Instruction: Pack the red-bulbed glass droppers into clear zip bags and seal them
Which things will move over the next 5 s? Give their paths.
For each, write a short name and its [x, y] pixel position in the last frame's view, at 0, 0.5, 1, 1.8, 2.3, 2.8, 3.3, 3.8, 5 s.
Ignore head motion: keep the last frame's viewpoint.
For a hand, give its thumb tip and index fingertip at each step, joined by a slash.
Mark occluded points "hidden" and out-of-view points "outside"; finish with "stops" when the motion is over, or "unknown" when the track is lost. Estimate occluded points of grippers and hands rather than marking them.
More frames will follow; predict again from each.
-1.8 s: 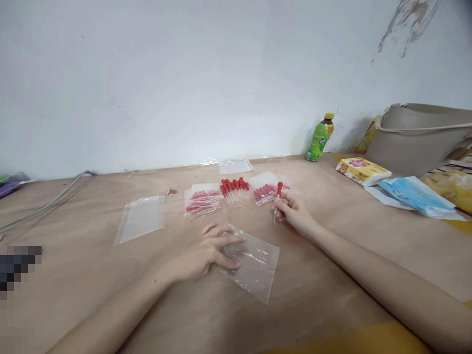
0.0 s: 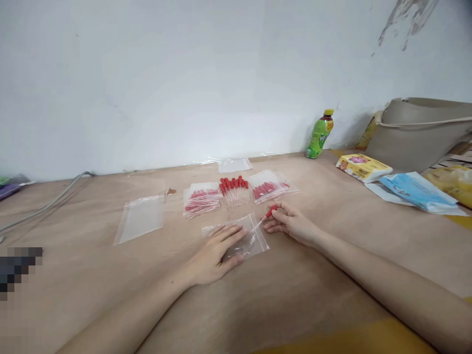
clear zip bag: [237, 239] [236, 240] [236, 240] [242, 229] stops
red-bulbed glass dropper: [263, 219] [255, 238] [246, 239] [250, 235] [248, 237] stops
red-bulbed glass dropper: hidden hidden hidden hidden hidden hidden [251, 189] [265, 188] [264, 227]
left hand: [242, 256]/[249, 231] [242, 257]/[250, 234] [242, 255]/[251, 233] [231, 245]/[240, 235] [231, 246]/[240, 235] [230, 245]/[240, 236] [231, 246]/[240, 235] [230, 248]/[241, 238] [230, 249]/[239, 229]
right hand: [269, 211]/[271, 208] [265, 240]/[261, 239] [256, 241]/[258, 235] [260, 226]/[263, 227] [259, 224]/[268, 226] [258, 193]/[255, 188] [252, 188]/[252, 182] [263, 190]/[267, 172] [274, 228]/[270, 224]

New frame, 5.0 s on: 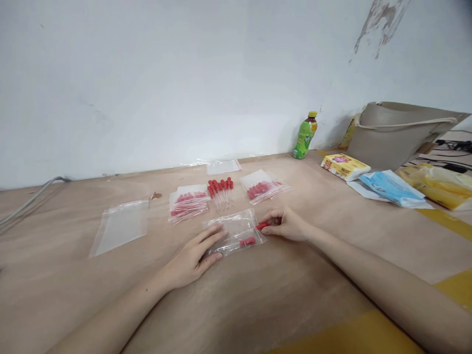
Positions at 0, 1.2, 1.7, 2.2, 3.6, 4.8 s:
red-bulbed glass dropper: [253, 229] [233, 241] stops
red-bulbed glass dropper: hidden [236, 191] [240, 189] [243, 187] [233, 237] [233, 237]
right hand: [263, 230]/[259, 226] [232, 186]/[234, 182] unknown

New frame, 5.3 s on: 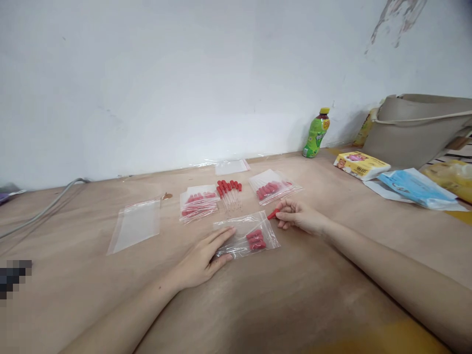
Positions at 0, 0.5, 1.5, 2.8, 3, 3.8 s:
red-bulbed glass dropper: [265, 219] [248, 231] [241, 233] stops
right hand: [275, 214]/[279, 211] [261, 224]/[263, 224] unknown

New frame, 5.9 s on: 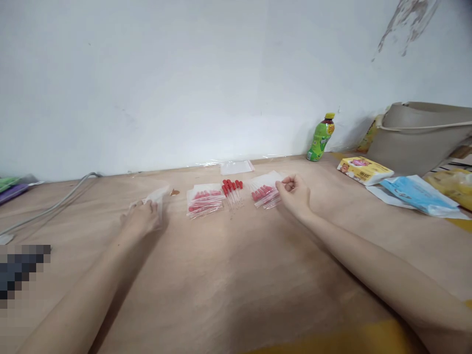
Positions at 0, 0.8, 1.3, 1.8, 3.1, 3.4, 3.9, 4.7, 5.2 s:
red-bulbed glass dropper: hidden [240, 193] [261, 182] [282, 208] [246, 244] stops
red-bulbed glass dropper: hidden hidden hidden hidden [238, 191] [238, 191] [238, 191] [280, 204] [276, 214]
right hand: [279, 182]/[283, 183] [237, 189]/[241, 187] [259, 181]/[260, 180] [276, 206]/[292, 190] [263, 245]/[265, 245] [269, 239]/[264, 244] [244, 188]/[246, 192] [277, 201]/[282, 186] [285, 206]/[291, 202]

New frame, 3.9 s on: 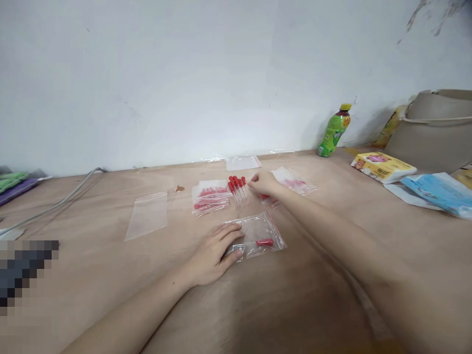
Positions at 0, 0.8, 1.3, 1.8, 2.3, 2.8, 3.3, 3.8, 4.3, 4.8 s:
red-bulbed glass dropper: [246, 188] [290, 202] [286, 212] [278, 215] [255, 237] stops
red-bulbed glass dropper: hidden hidden hidden hidden hidden hidden [246, 191] [283, 197] [283, 215] [260, 231]
left hand: [241, 250]/[247, 236] [240, 250]/[248, 236] [240, 249]/[245, 226] [240, 249]/[246, 226] [240, 249]/[245, 225] [240, 249]/[241, 244] [241, 249]/[241, 245] [240, 249]/[240, 244] [240, 249]/[244, 236] [241, 250]/[246, 229]
right hand: [250, 184]/[252, 189] [286, 199]/[291, 183] [295, 204]/[301, 200] [288, 212]/[292, 208] [272, 232]/[264, 232] [258, 196]/[258, 194] [242, 186]/[244, 181] [277, 198]/[284, 177] [285, 207]/[292, 205] [275, 227]/[272, 223]

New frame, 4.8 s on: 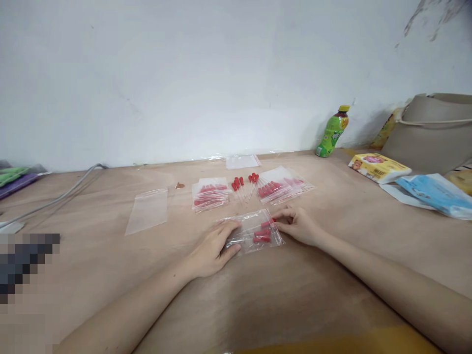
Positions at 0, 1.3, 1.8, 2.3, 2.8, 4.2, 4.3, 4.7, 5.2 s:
red-bulbed glass dropper: [258, 227] [248, 231] stops
red-bulbed glass dropper: hidden [253, 183] [290, 200] [264, 214] [291, 202] [285, 205] [279, 208] [263, 217] [251, 224]
left hand: [239, 245]/[244, 226] [238, 246]/[240, 239] [238, 246]/[243, 227] [238, 244]/[244, 223] stops
right hand: [273, 224]/[269, 221] [253, 175]/[253, 178] [298, 184]/[301, 184] [276, 214]/[281, 211] [302, 190]/[305, 189] [295, 194]/[300, 193] [290, 198]/[295, 197] [275, 217]/[276, 212] [264, 219]/[260, 222]

